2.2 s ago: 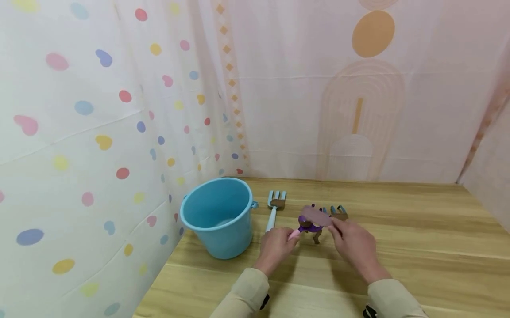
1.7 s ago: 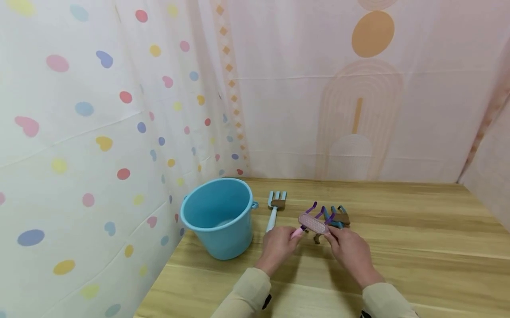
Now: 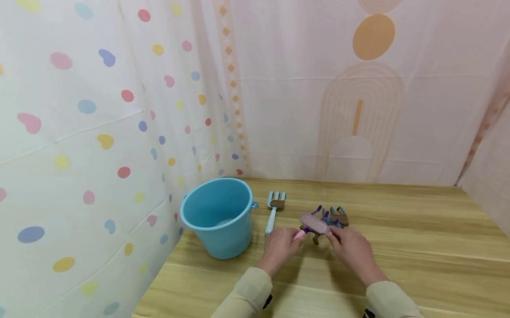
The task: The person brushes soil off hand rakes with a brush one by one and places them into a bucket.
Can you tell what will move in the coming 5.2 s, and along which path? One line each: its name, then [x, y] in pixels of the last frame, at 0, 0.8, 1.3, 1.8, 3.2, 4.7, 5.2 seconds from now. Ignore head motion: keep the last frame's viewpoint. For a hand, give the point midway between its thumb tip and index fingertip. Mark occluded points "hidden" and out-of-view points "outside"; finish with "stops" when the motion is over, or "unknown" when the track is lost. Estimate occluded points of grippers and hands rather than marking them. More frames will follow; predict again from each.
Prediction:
pink brush: [318, 226] [329, 220] [319, 223] [329, 220] [344, 217] [376, 220] [373, 221]
purple hand rake with pink handle: [304, 231] [305, 232] [305, 231] [308, 234] [299, 220] [204, 201] [220, 215]
left hand: [290, 237] [290, 237] [289, 237] [293, 239] [280, 225] [187, 199] [202, 207]
right hand: [317, 227] [325, 226] [317, 225] [325, 225] [339, 223] [368, 225] [367, 227]

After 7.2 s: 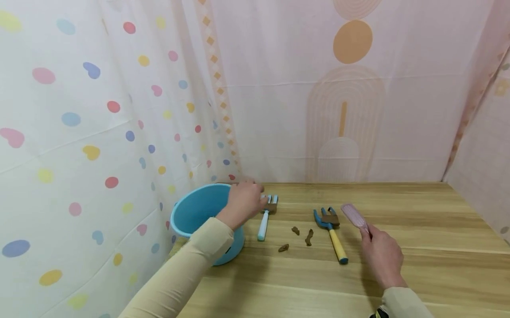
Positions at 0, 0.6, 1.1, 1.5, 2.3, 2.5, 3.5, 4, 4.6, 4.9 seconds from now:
pink brush: [357, 219] [355, 220] [354, 220] [354, 220] [348, 221] [346, 221] [335, 221] [311, 229] [316, 223] [307, 230]
light blue hand rake: [266, 216] [266, 216] [268, 206] [268, 207] [271, 212] [272, 213] [291, 230] [295, 237] stops
left hand: [252, 198] [268, 226] [255, 215] [255, 218] [257, 220] [258, 221] [273, 238] [277, 243] stops
right hand: [351, 226] [351, 226] [348, 226] [348, 227] [343, 228] [342, 229] [329, 226] [307, 230] [310, 227] [302, 233]

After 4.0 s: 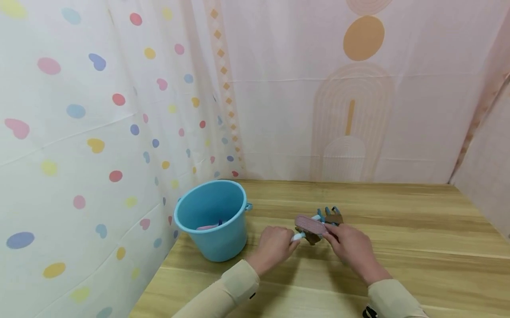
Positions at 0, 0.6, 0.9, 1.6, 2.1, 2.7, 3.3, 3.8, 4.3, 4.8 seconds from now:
pink brush: [316, 228] [321, 223] [312, 229] [318, 221] [312, 228] [317, 220] [312, 226] [321, 217] [311, 226] [314, 223]

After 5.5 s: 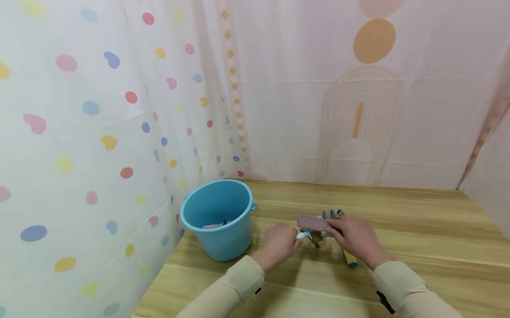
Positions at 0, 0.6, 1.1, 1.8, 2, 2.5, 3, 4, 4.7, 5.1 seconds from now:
pink brush: [317, 224] [318, 218] [317, 215] [322, 217] [321, 217] [320, 217] [317, 216] [318, 219] [323, 212] [320, 213]

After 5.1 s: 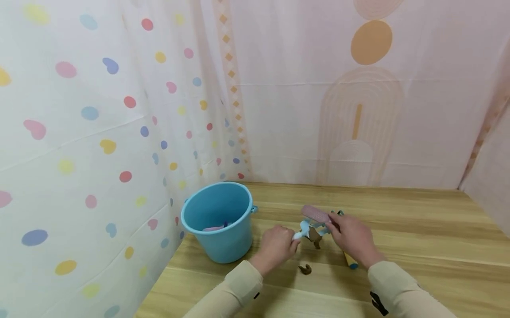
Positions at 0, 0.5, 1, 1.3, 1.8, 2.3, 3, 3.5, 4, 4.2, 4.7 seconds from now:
pink brush: [320, 216] [320, 220] [320, 223] [323, 220] [317, 226] [316, 223] [316, 227] [315, 225] stops
right hand: [315, 219] [315, 228] [315, 230] [315, 228] [313, 231] [312, 228] [311, 231] [311, 229] stops

